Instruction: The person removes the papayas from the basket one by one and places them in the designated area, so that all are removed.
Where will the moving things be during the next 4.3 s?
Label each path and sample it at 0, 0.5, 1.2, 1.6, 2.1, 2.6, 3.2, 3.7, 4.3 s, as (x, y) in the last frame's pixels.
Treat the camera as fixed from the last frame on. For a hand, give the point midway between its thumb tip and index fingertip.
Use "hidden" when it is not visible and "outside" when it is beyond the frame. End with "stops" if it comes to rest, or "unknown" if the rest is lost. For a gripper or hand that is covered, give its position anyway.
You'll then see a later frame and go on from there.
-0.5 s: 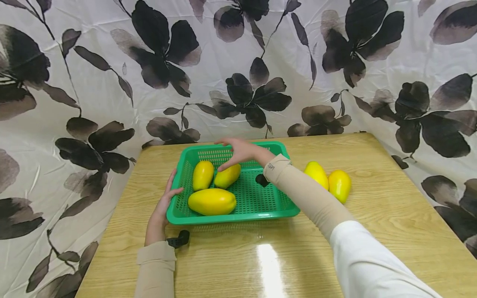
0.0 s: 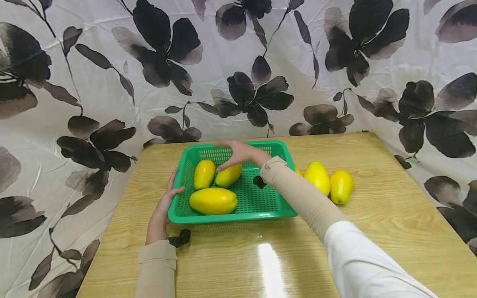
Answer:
small yellow papaya: (229, 174) (229, 174) (225, 177) (224, 178) (224, 178) (224, 178) (226, 168) (226, 156) (242, 152)
right hand: (209, 157) (212, 163) (212, 176) (212, 179) (213, 181) (213, 181) (214, 169) (215, 157) (232, 154)

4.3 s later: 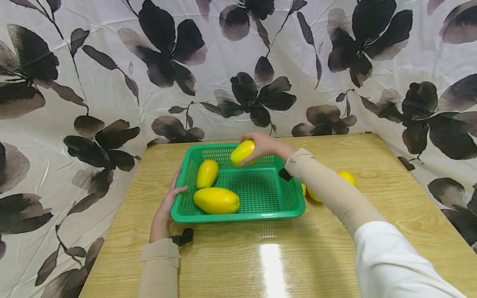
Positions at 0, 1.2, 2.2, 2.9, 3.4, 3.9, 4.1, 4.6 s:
small yellow papaya: (244, 152) (313, 152) (329, 187) (326, 194) (322, 207) (315, 217) stops
right hand: (234, 154) (300, 152) (315, 189) (312, 195) (308, 209) (302, 217) stops

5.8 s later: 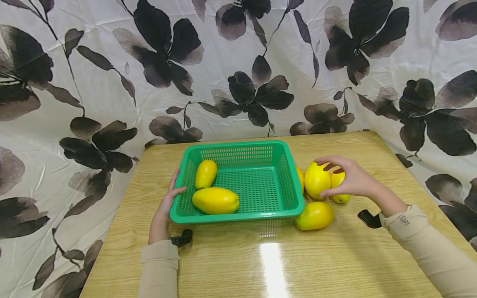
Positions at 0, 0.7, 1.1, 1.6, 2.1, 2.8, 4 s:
right hand: (309, 177) (283, 180) (251, 182) (218, 186) (206, 191) (206, 200) (203, 203)

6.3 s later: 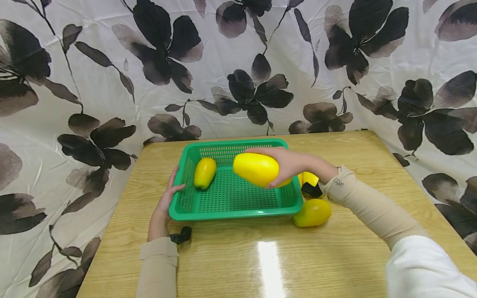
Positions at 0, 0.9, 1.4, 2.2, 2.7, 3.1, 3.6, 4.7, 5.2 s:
large yellow papaya: (262, 170) (339, 169) (371, 167) (375, 169) (373, 170) (366, 182) (354, 203) (351, 215) (350, 216)
right hand: (250, 169) (324, 165) (354, 164) (360, 164) (358, 167) (351, 178) (341, 198) (337, 210) (336, 211)

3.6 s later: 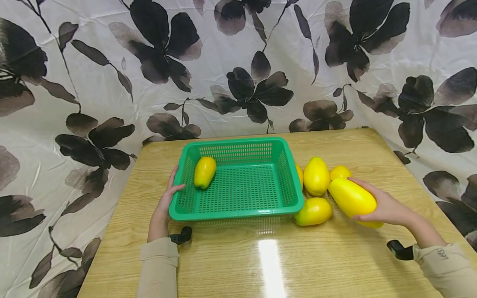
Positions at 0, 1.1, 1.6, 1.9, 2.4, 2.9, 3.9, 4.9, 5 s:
large yellow papaya: (356, 202) (352, 213) stops
right hand: (342, 196) (338, 208) (336, 209) (338, 208) (348, 192) (360, 165) (316, 157) (226, 172) (221, 172)

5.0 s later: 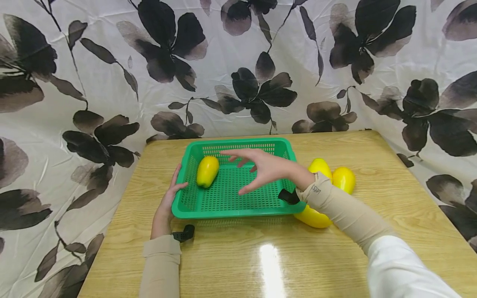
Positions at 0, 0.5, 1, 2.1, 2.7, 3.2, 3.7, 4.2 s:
right hand: (224, 171) (212, 174) (204, 169) (193, 162) (193, 168) (195, 175) (194, 182) (198, 183)

